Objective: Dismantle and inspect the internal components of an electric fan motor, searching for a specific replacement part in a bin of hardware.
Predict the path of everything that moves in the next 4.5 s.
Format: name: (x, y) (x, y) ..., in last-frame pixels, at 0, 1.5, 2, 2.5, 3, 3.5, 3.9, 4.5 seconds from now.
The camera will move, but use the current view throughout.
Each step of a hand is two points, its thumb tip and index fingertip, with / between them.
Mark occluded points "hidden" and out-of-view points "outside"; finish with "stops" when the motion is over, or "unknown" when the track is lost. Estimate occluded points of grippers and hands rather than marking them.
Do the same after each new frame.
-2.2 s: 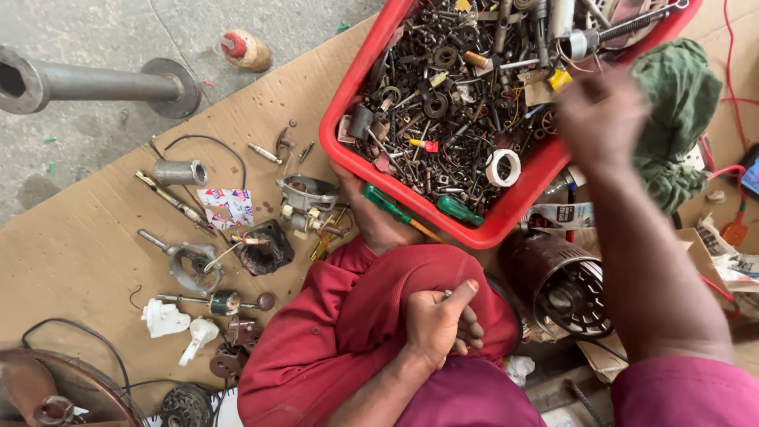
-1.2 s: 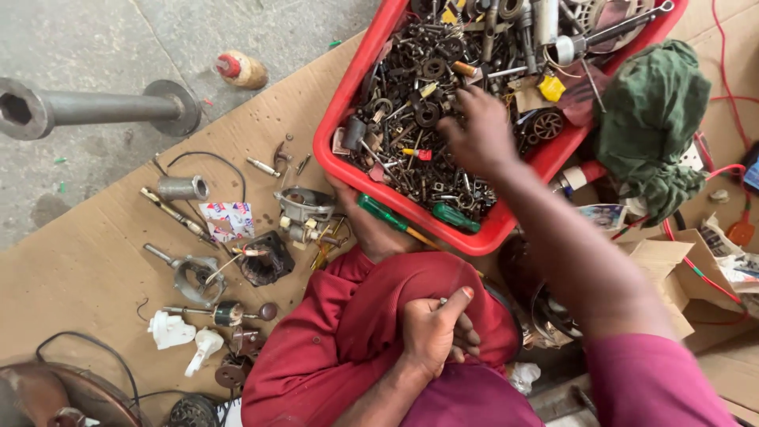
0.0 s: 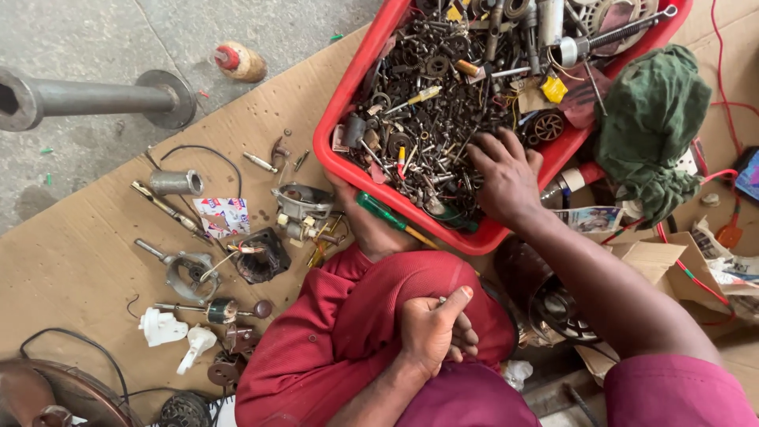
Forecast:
short steel shaft: hidden (494, 103) (494, 103) (491, 108) (506, 102) (511, 116) (506, 142) (394, 320)
dark metal gear shaft: (441, 299) (448, 300) (448, 301) (446, 303) (447, 301) (449, 302) (445, 307) (311, 370)
yellow plastic piece: (554, 89) (474, 120) (470, 165) stops
left hand: (464, 290)/(462, 329) (471, 288)/(468, 325) (469, 290)/(467, 327) (469, 292)/(465, 328) (470, 289)/(467, 326) (472, 292)/(469, 327) (469, 297)/(466, 331) (319, 359)/(345, 356)
right hand: (492, 184)/(470, 145) (500, 171)/(474, 153) (479, 204)/(468, 157) (477, 125)/(498, 125) (517, 122)/(507, 123) (523, 133)/(509, 137) (516, 158)/(505, 154) (426, 310)/(414, 293)

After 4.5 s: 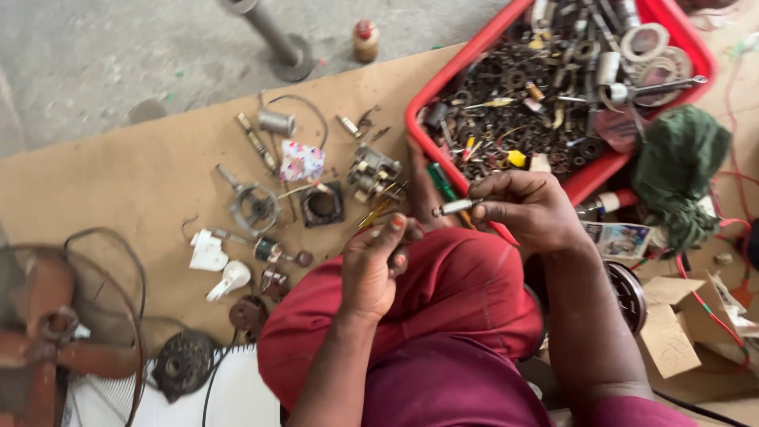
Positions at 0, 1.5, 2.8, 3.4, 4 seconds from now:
short steel shaft: (457, 206) (419, 238) (399, 227) (396, 227) (390, 233)
white plastic gearbox housing: (208, 250) (208, 250) (220, 256) (224, 259) (295, 266)
dark metal gear shaft: (376, 234) (202, 311) (215, 273) (216, 290) (285, 290)
left hand: (390, 219)/(406, 231) (216, 292)/(206, 299) (231, 267)/(222, 266) (237, 275)/(226, 275) (305, 281)/(295, 276)
right hand: (482, 208)/(474, 194) (433, 234)/(418, 212) (415, 227)/(402, 206) (413, 225)/(401, 202) (413, 227)/(402, 215)

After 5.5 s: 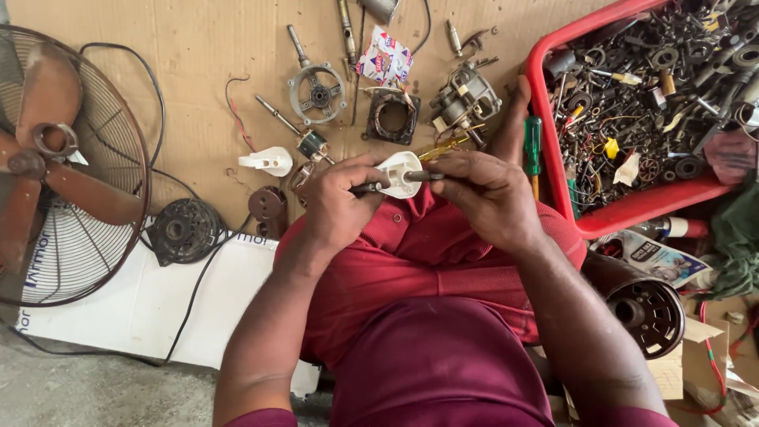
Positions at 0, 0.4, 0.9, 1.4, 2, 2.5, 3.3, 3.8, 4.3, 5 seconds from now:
short steel shaft: (422, 176) (416, 175) (450, 160) (638, 201) (633, 191) (591, 89) stops
white plastic gearbox housing: (400, 174) (396, 175) (399, 165) (247, 109) (255, 102) stops
dark metal gear shaft: (369, 187) (365, 191) (363, 177) (224, 119) (377, 155) hidden hidden hidden hidden hidden
yellow plastic piece: (611, 148) (611, 148) (611, 148) (611, 148) (611, 148) (612, 148) (613, 147) hidden hidden (594, 172)
left hand: (382, 191)/(388, 176) (382, 194)/(386, 179) (386, 187)/(386, 169) (252, 119)/(244, 112) (404, 153)/(399, 151) (607, 230)/(574, 263) (610, 199)/(594, 245) stops
right hand: (439, 185)/(433, 165) (424, 186)/(415, 167) (490, 167)/(489, 148) (676, 207)/(674, 203) (668, 193)/(667, 187) (643, 111)/(647, 101) (637, 131)/(649, 123) (623, 136)/(635, 112) (613, 148)/(617, 111) (621, 171)/(632, 132)

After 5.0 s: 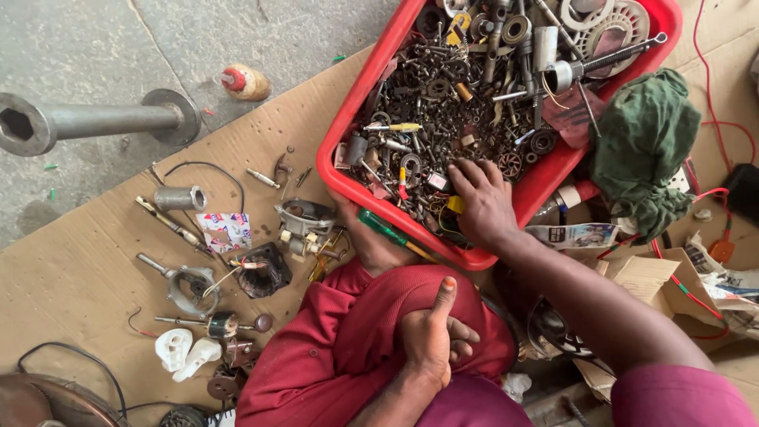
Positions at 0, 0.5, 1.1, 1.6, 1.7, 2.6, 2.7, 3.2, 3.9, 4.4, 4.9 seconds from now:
dark metal gear shaft: hidden hidden hidden hidden hidden hidden (430, 337) (367, 353) (365, 395) (357, 393) hidden
small dark screw: hidden hidden (455, 135) (452, 138) (451, 139) (445, 165) (447, 178) (399, 312) (378, 379) (368, 389) (451, 233)
left hand: (443, 282)/(457, 333) (444, 283)/(460, 334) (442, 283)/(457, 335) (442, 283)/(457, 334) (442, 283)/(457, 334) (439, 282)/(455, 331) (424, 276)/(451, 325) (368, 360)/(384, 329) (366, 409)/(374, 382) (364, 398)/(371, 373) (425, 342)/(413, 378)
right hand: (469, 206)/(452, 167) (435, 127)/(440, 123) (463, 136)/(466, 125) (462, 143)/(456, 128) (463, 141)/(457, 131) (461, 169)/(459, 161) (465, 180)/(461, 175) (421, 319)/(416, 311) (391, 389)/(375, 373) (384, 400)/(368, 383) (453, 249)/(452, 230)

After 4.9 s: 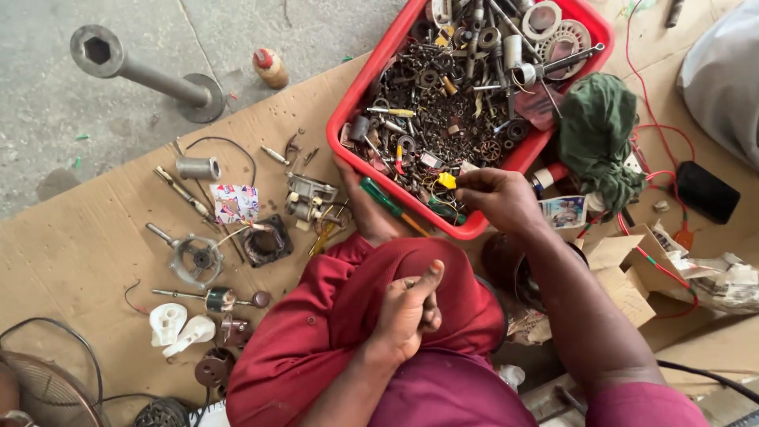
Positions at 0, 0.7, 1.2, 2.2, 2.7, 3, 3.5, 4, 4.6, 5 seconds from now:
left hand: (432, 265)/(420, 300) (429, 232)/(439, 275) stops
right hand: (459, 194)/(458, 181) (424, 175)/(423, 169) (471, 79)/(474, 75) (458, 118)/(466, 97) (474, 144)/(470, 132) (470, 145)/(474, 133) (457, 120)/(463, 109) (460, 139)/(457, 126) (434, 127)/(445, 122) (444, 137)/(445, 123)

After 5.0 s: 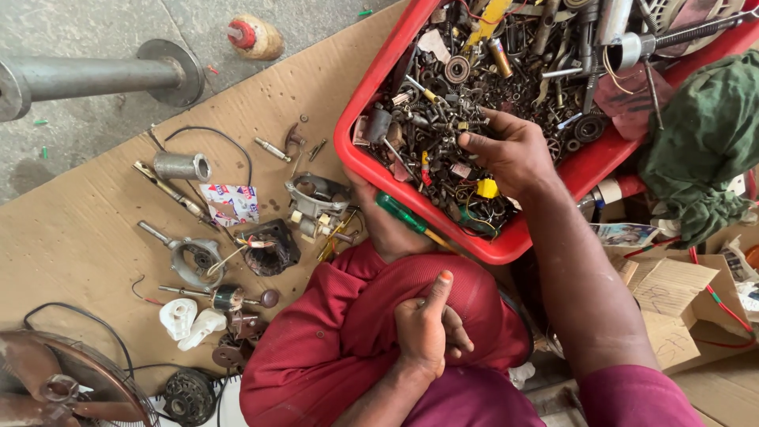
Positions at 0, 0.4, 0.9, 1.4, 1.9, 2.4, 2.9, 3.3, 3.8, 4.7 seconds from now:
handful of screws and washers: hidden hidden hidden hidden hidden hidden hidden (491, 116) (517, 139) (484, 125)
right hand: (464, 139)/(467, 110) (439, 117)/(484, 105) (471, 145)/(468, 114) (479, 158)/(471, 116) (471, 151)/(471, 121) (483, 163)/(472, 113) (436, 127)/(485, 98) (489, 124)/(487, 102) (603, 108)/(476, 104) (532, 92)/(456, 85)

